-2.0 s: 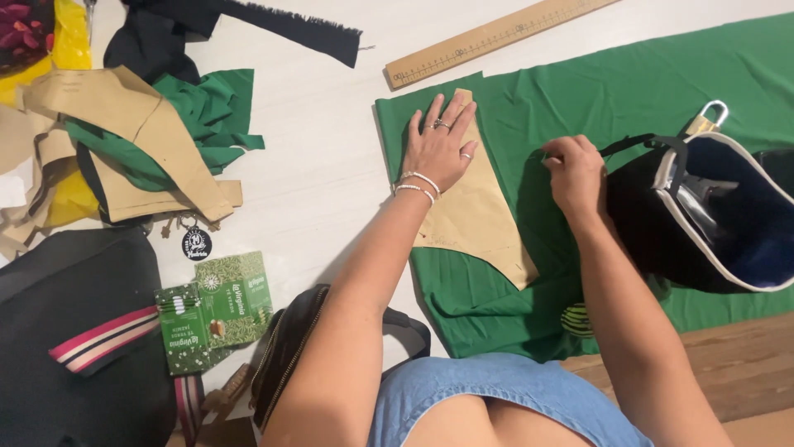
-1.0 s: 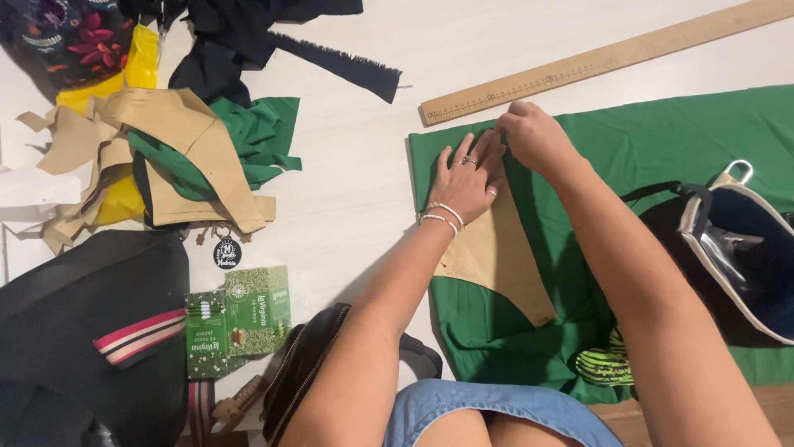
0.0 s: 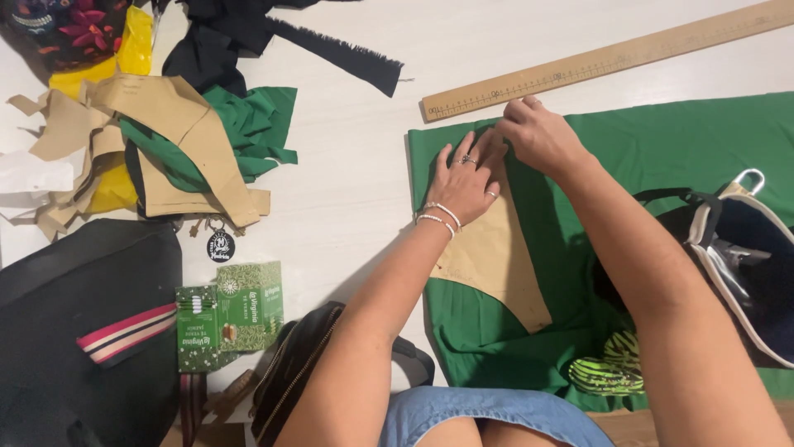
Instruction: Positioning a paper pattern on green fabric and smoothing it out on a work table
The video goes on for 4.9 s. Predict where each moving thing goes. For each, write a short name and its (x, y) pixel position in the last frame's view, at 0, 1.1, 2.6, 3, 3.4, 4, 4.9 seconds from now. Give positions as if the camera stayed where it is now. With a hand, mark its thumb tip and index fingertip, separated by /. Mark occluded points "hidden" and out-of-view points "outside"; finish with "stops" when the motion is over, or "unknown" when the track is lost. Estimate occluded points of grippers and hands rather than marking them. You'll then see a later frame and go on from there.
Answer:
right hand: (508, 130)/(509, 133) (517, 123)/(515, 115) (507, 130)/(504, 118) (506, 128)/(504, 120) (505, 125)/(503, 119) (505, 121)/(505, 124) (502, 131)/(501, 129)

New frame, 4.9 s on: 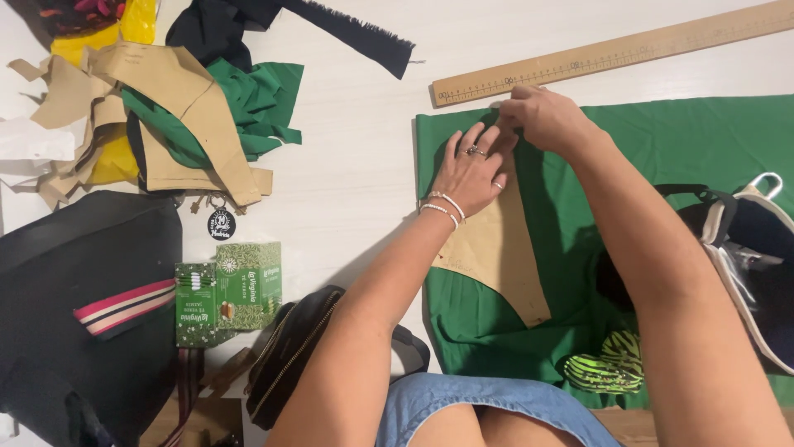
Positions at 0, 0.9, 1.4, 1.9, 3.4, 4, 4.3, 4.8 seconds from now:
left hand: (504, 176)/(496, 162) (503, 165)/(501, 155) (502, 163)/(501, 152) (500, 167)/(504, 149) (500, 168)/(501, 159) (499, 167)/(500, 159) (502, 171)/(505, 148) (496, 170)/(507, 140)
right hand: (514, 122)/(512, 120) (516, 124)/(514, 128) (513, 125)/(514, 127) (516, 123)/(517, 129) (514, 116)/(516, 117) (510, 111)/(518, 114) (514, 106)/(524, 108) (552, 133)/(552, 138)

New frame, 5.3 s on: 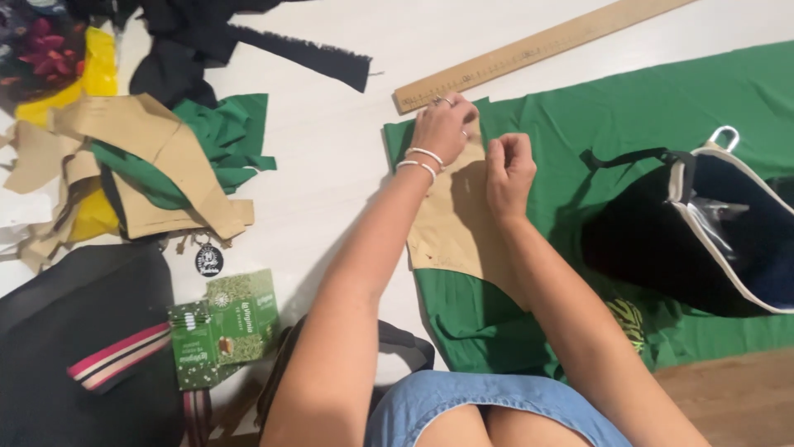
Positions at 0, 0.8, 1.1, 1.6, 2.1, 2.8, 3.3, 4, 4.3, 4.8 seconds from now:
large green fabric: (608, 186) (608, 186) (608, 186) (608, 186) (608, 186) (608, 186) (608, 186) (595, 203) (601, 204) (603, 202)
left hand: (470, 127)/(475, 116) (479, 218)/(467, 167) (477, 222)/(471, 174) (465, 179)/(472, 150) (474, 124)/(477, 118) (463, 153)/(475, 129) (463, 165)/(475, 129) (476, 137)/(463, 117) (476, 134)/(474, 121) (473, 132)/(470, 122)
right hand: (497, 140)/(496, 145) (481, 248)/(478, 250) (488, 229)/(485, 233) (480, 190)/(478, 200) (474, 187)/(474, 194) (472, 187)/(478, 192) (475, 158)/(485, 162) stops

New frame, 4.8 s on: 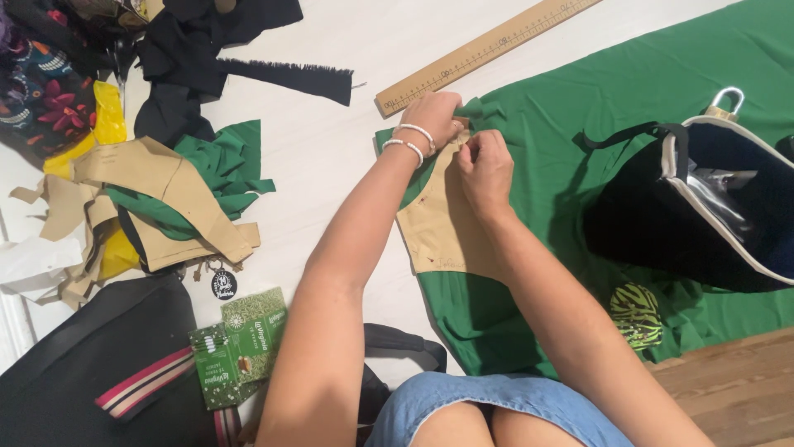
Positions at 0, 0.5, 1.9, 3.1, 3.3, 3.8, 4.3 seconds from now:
left hand: (460, 124)/(456, 115) (462, 128)/(458, 118) (466, 121)/(465, 118) (464, 114)/(459, 122) (454, 110)/(454, 104) (444, 118)/(450, 102) (449, 116)/(452, 105)
right hand: (464, 147)/(472, 150) (460, 145)/(469, 149) (463, 142)/(468, 148) (460, 133)/(470, 144) (463, 147)/(456, 145) (442, 148)/(440, 134) (446, 149)/(442, 134)

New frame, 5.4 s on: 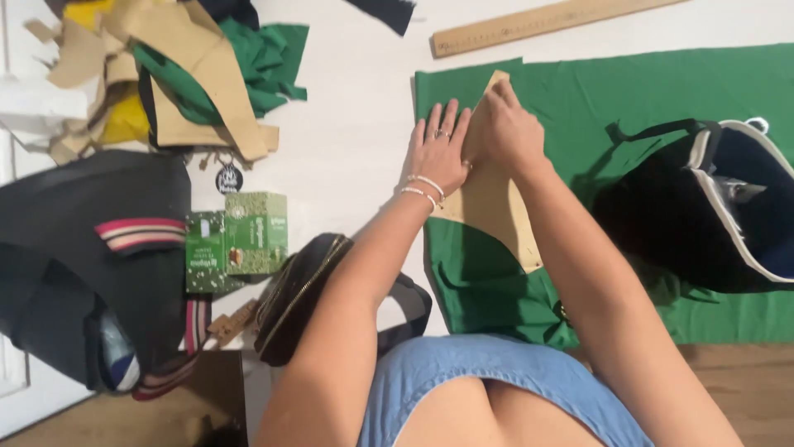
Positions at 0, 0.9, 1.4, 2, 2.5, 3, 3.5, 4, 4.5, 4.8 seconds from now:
black zip pouch with white trim: (705, 209) (705, 209) (705, 209) (705, 209) (722, 192) outside outside stops
left hand: (468, 162)/(467, 110) (535, 308)/(542, 264) (539, 309)/(547, 264) (538, 264)/(508, 223) (532, 259)/(511, 223) (518, 263)/(502, 224) (514, 263)/(499, 222) (525, 258)/(505, 220) (514, 263)/(498, 222) (498, 250)/(494, 227)
right hand: (484, 113)/(487, 104) (572, 327)/(575, 313) (587, 336)/(584, 321) outside outside outside outside outside outside outside

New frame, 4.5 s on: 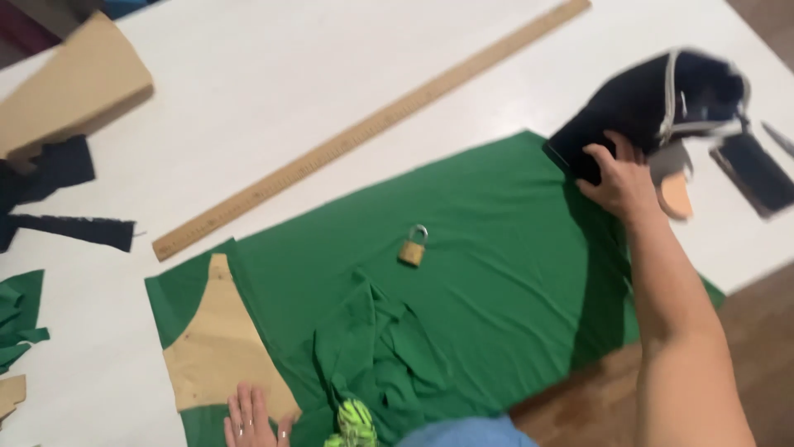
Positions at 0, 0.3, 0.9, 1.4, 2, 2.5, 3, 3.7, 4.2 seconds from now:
black smartphone: (578, 151) (589, 115) (597, 116) (597, 116) (597, 116) (597, 116) (597, 116) (597, 116) hidden
brass padlock: (413, 247) (413, 247) (418, 234) (417, 238) (629, 178) hidden hidden hidden hidden
long wooden ruler: (385, 120) (385, 120) (385, 120) (385, 120) (385, 120) (385, 120) (381, 110) (358, 65) (341, 72)
left hand: (291, 413)/(254, 385) (267, 410)/(262, 385) (297, 417)/(260, 386) (297, 414)/(258, 389) (287, 419)/(258, 390) (270, 262)/(271, 249) (345, 170)/(329, 145) (300, 120)/(284, 94) (160, 351)/(151, 347)
right hand: (582, 184)/(587, 146) (596, 131)/(600, 100) (426, 261)/(401, 263) (418, 235)/(415, 236) (583, 202)/(592, 187) (477, 223)/(477, 198) (484, 240)/(482, 201) (478, 233)/(477, 193) (561, 215)/(595, 189)

